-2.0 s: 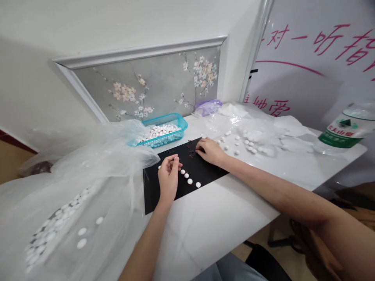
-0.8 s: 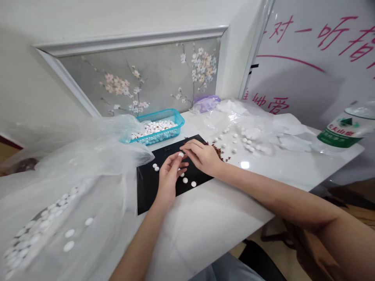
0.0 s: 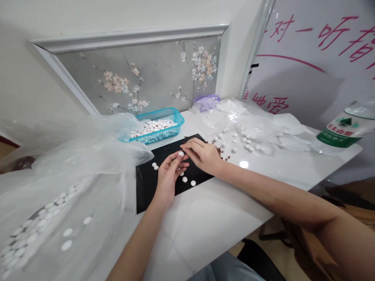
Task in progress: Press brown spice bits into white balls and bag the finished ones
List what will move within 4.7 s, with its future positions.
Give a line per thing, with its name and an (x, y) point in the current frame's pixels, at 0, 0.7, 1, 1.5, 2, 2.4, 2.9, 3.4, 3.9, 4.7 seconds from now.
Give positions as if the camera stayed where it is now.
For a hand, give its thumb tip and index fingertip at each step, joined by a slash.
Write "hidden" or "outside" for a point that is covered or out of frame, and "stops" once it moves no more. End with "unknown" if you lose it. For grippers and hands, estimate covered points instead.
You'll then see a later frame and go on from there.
right hand: (186, 150)/(181, 149) (185, 151)/(180, 151) (186, 151)/(181, 152) (185, 154)/(178, 151) (183, 156)/(177, 151) (182, 157)/(176, 152) (180, 157)/(176, 153) (182, 157)/(181, 152) (181, 157)/(181, 154) (182, 159)/(180, 158)

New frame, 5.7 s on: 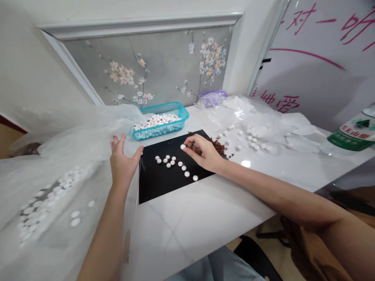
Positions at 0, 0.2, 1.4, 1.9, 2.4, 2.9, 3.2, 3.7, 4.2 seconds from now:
white ball: (183, 147) (182, 147) (183, 154) (183, 154) (183, 154) (183, 154) (183, 154) (183, 154) hidden
white ball: hidden (141, 153) hidden hidden hidden hidden hidden hidden (180, 151)
left hand: (143, 147)/(126, 134) (139, 150)/(127, 137) (137, 157)/(140, 154) (145, 150)/(144, 148) (160, 146)/(157, 144) (166, 148)/(164, 147) (165, 149)/(163, 147) (177, 150)/(176, 149) (178, 149)/(180, 148)
right hand: (185, 149)/(186, 147) (185, 151)/(185, 148) (200, 137)/(197, 136) (206, 141)/(202, 143) (207, 142)/(204, 144) (207, 142)/(201, 141) (206, 144)/(202, 145) (204, 140)/(198, 139) (189, 147)/(188, 143)

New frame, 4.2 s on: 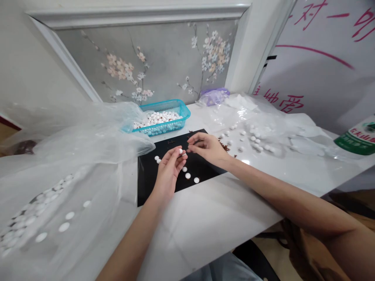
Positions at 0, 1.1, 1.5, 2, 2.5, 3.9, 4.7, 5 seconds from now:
white ball: (181, 151) (187, 154) (188, 155) (188, 156) (188, 155) (185, 156) (184, 158) (182, 157)
left hand: (179, 150)/(181, 148) (186, 152)/(187, 154) (187, 154)/(188, 155) (189, 155)/(188, 156) (189, 153)/(188, 157) (184, 153)/(187, 154) (185, 154)/(185, 157) (183, 153)/(182, 158)
right hand: (190, 148)/(190, 143) (185, 146)/(188, 144) (184, 149)/(188, 147) (185, 149)/(188, 148) (185, 146)/(188, 146) (183, 147)/(188, 150) (186, 149)/(186, 154) (187, 154)/(185, 155)

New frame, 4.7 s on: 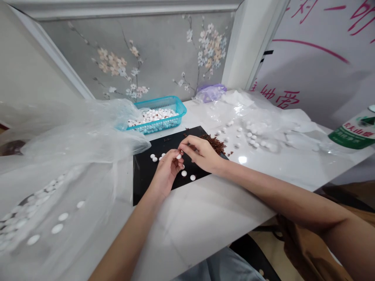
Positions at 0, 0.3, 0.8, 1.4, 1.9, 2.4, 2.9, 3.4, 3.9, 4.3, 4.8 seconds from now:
left hand: (180, 152)/(180, 155) (179, 151)/(177, 156) (177, 150)/(179, 152) (180, 150)/(180, 155) (176, 149)/(177, 154) (177, 150)/(177, 154) (176, 150)/(177, 154) (174, 148)/(176, 150) (174, 150)/(175, 151) (175, 151)/(175, 152) (177, 149)/(178, 150)
right hand: (181, 147)/(181, 152) (182, 152)/(181, 153) (183, 148)/(183, 152) (182, 149)/(183, 152) (180, 155)/(180, 150) stops

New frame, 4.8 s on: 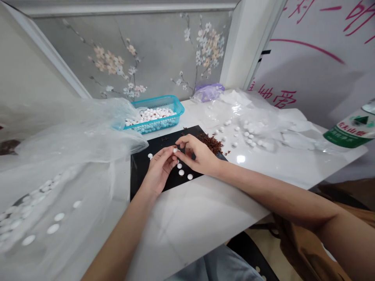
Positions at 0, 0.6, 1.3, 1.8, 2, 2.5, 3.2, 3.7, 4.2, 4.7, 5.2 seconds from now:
white ball: (175, 150) (161, 155) hidden hidden hidden hidden hidden hidden hidden hidden hidden
handful of white balls: hidden (172, 162) (180, 167) (182, 163) (182, 163) (182, 164) (165, 155) (164, 156) (163, 154) (160, 156) (145, 107)
white ball: hidden hidden hidden hidden hidden hidden (185, 177) (179, 154) hidden hidden hidden
white ball: hidden hidden hidden hidden hidden (190, 160) (171, 151) (169, 152) (165, 150) (164, 152) (155, 167)
left hand: (174, 149)/(175, 149) (156, 155)/(156, 155) (196, 182)/(185, 147) (192, 167)/(187, 154) (192, 169)/(185, 156) (190, 164)/(187, 161) (171, 155)/(168, 157) (169, 156)/(165, 157) (164, 155)/(163, 157) (162, 156)/(162, 159) (154, 107)/(151, 114)
right hand: (178, 154)/(176, 146) (183, 143)/(184, 138) (186, 138)/(187, 135) (188, 137)/(188, 135) (186, 138)/(188, 136) (189, 138)/(190, 136) (178, 174)/(189, 166) (174, 153)/(182, 155) (162, 103)/(166, 109) (170, 140)/(169, 137) (173, 162)/(175, 166)

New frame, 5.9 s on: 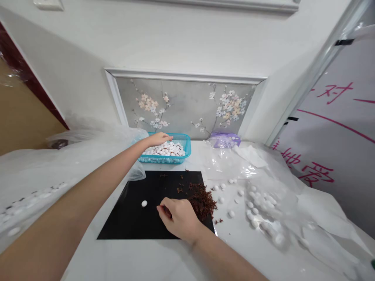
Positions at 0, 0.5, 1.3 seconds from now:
left hand: (174, 137)/(172, 142) (146, 199)/(137, 205) (158, 123)/(161, 129)

